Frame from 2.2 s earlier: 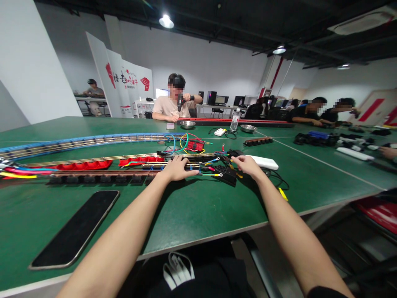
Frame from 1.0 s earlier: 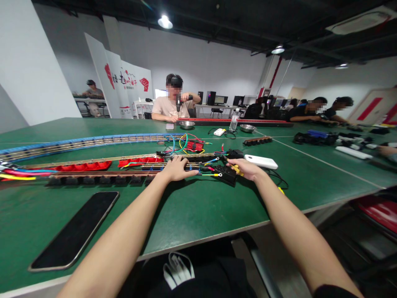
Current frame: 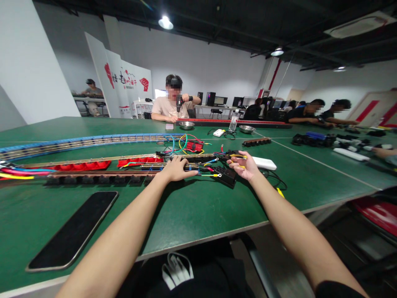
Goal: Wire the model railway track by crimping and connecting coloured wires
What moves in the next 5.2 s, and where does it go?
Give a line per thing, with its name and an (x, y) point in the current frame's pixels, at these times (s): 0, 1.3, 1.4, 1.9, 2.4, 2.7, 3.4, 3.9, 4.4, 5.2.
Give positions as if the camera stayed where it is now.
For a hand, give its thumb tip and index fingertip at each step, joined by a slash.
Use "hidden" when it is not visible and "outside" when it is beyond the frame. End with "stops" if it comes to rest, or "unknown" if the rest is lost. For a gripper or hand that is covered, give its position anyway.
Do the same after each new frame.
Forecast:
black connector block with yellow-tipped wires: (233, 157) (233, 157) (233, 156) (233, 154) (232, 145) (231, 145) (231, 145) (232, 146) (234, 150) (233, 155)
right hand: (238, 152)/(236, 157) (234, 153)/(235, 159) (234, 154)/(235, 159) (228, 157)/(231, 161) (222, 165)/(228, 166) (223, 166)/(228, 168) (225, 165)/(226, 169) (226, 163)/(227, 164) (233, 156)/(233, 159) (233, 154)/(234, 159)

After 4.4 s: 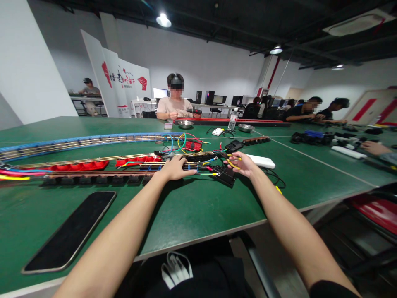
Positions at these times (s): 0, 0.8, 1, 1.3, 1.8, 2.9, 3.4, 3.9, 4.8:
right hand: (232, 155)/(231, 158) (232, 153)/(233, 158) (235, 149)/(234, 156) (232, 153)/(232, 158) (232, 147)/(229, 156) (220, 158)/(223, 160) (226, 155)/(229, 159) (228, 157)/(228, 158) (235, 142)/(233, 153)

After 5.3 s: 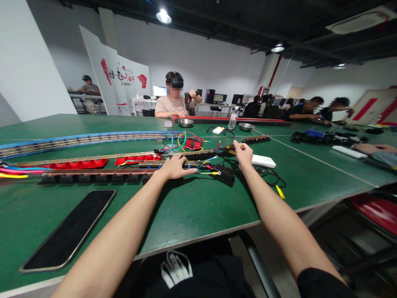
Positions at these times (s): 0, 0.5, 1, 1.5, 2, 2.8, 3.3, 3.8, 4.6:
right hand: (235, 141)/(234, 147) (236, 139)/(231, 143) (238, 141)/(235, 144) (226, 148)/(223, 148) (219, 160)/(218, 162) (221, 148)/(219, 150) (237, 142)/(236, 145) (229, 142)/(229, 144) (229, 135)/(227, 140)

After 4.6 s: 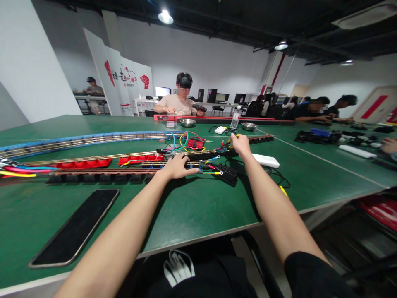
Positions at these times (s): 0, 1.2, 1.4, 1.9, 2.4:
right hand: (231, 134)/(230, 140) (222, 155)/(220, 157) (221, 156)/(220, 158) (225, 150)/(222, 148) (236, 139)/(232, 142)

